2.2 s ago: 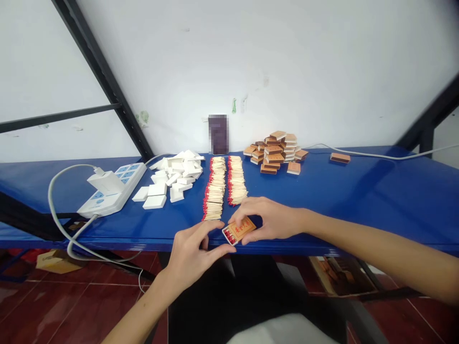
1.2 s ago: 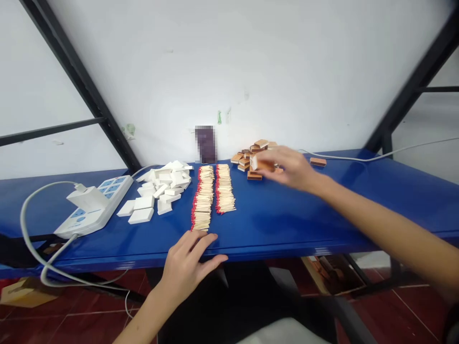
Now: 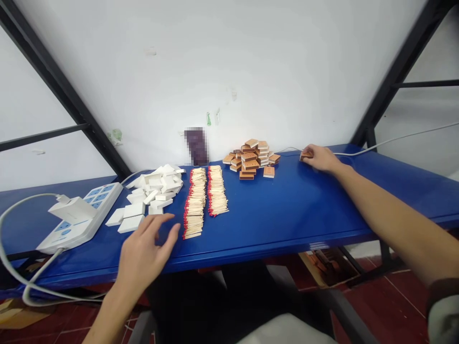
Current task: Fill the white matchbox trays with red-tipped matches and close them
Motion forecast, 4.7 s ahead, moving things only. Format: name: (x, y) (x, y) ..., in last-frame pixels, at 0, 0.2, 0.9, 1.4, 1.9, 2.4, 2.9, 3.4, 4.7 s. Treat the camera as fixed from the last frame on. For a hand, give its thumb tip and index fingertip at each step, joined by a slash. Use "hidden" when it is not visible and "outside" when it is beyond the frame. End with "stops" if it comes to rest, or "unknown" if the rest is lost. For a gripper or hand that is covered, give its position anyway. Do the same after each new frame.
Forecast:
white matchbox tray: (156, 209) (156, 209) (156, 209) (155, 214) (150, 221) (141, 219) (192, 231) (212, 242) (213, 241)
left hand: (178, 228)/(175, 220) (162, 221)/(157, 214) (156, 221)/(151, 215) (159, 222)/(151, 226) (153, 223)/(145, 231) (148, 221)/(138, 217) (186, 244)/(179, 243) (207, 255)/(198, 265) (215, 215)/(212, 222)
right hand: (303, 160)/(303, 155) (303, 157)/(304, 154) (261, 179)/(257, 176) (264, 176)/(268, 179) (263, 170)/(267, 175) (231, 213)/(230, 215) (225, 213)/(226, 214) (226, 215)/(223, 217) (222, 215)/(221, 215)

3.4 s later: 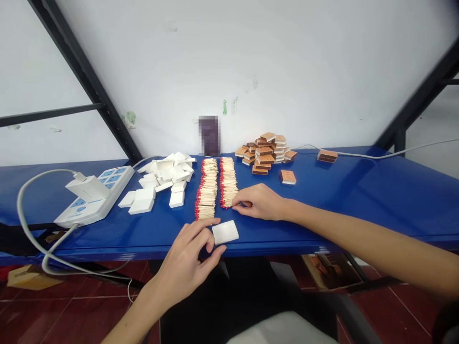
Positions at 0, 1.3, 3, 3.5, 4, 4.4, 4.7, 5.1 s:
left hand: (218, 245)/(209, 254) (227, 206)/(222, 212) unknown

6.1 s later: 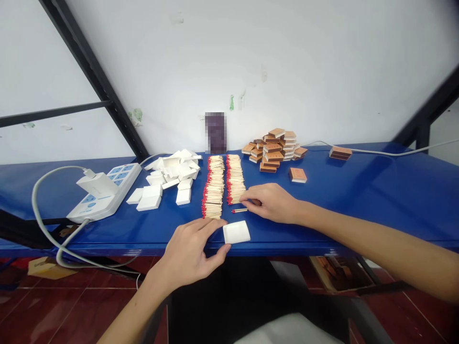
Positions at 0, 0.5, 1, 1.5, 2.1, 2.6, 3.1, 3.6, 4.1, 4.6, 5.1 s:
left hand: (225, 244)/(227, 226) (222, 238)/(224, 221) (216, 243)/(216, 251) (316, 332)/(302, 327) (227, 266)/(245, 258) (211, 243)/(224, 223) (219, 235)/(224, 223) (224, 237)/(224, 223) (227, 243)/(227, 225) stops
right hand: (245, 203)/(241, 206) (244, 205)/(240, 208) (245, 205)/(242, 208) (244, 205)/(245, 207) (247, 206)/(248, 209) (249, 208)/(246, 212) (255, 213)/(244, 212) (250, 212)/(243, 211) (245, 216)/(245, 216) (246, 203)/(243, 204) (243, 204)/(244, 206)

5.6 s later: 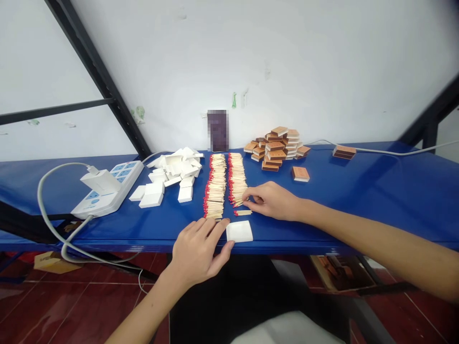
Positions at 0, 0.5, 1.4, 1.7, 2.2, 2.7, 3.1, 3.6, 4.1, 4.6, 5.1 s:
right hand: (245, 203)/(245, 204) (246, 204)/(245, 205) (245, 207)/(248, 208) (246, 204)/(245, 206) (246, 206)/(244, 208) (244, 212)/(249, 210) (242, 213)/(249, 209) (241, 211)/(248, 209) (242, 209)/(247, 209) stops

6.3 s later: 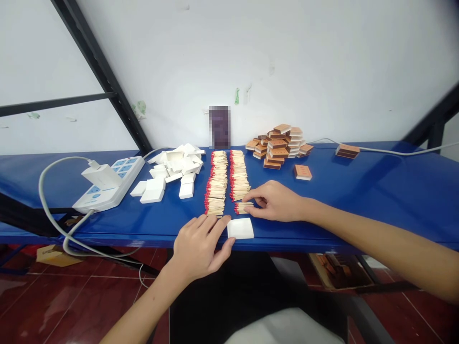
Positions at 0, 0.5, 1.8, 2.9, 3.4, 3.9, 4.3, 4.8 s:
left hand: (231, 237)/(230, 219) (231, 237)/(230, 219) (233, 208)/(232, 210) (229, 208)/(229, 212) (149, 241)/(143, 247) unknown

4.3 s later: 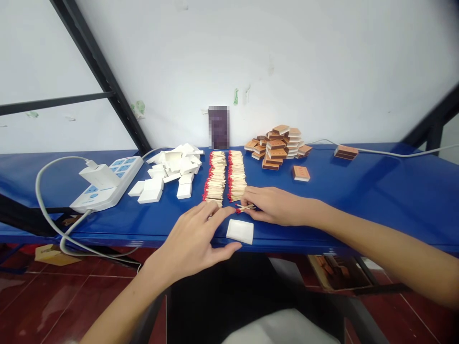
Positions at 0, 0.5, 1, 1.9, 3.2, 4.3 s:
small bunch of red-tipped matches: (244, 208) (247, 207) (248, 206) (244, 208) (238, 222) (236, 223)
left hand: (238, 242)/(235, 212) (253, 248)/(246, 207) (255, 252)/(248, 207) (247, 237)/(241, 211) (237, 233)/(238, 226) (236, 231)/(235, 215)
right hand: (247, 212)/(247, 212) (249, 213)/(248, 211) (248, 211)/(247, 210) (245, 210)/(244, 210) (238, 228)/(240, 226) (245, 217)/(243, 214)

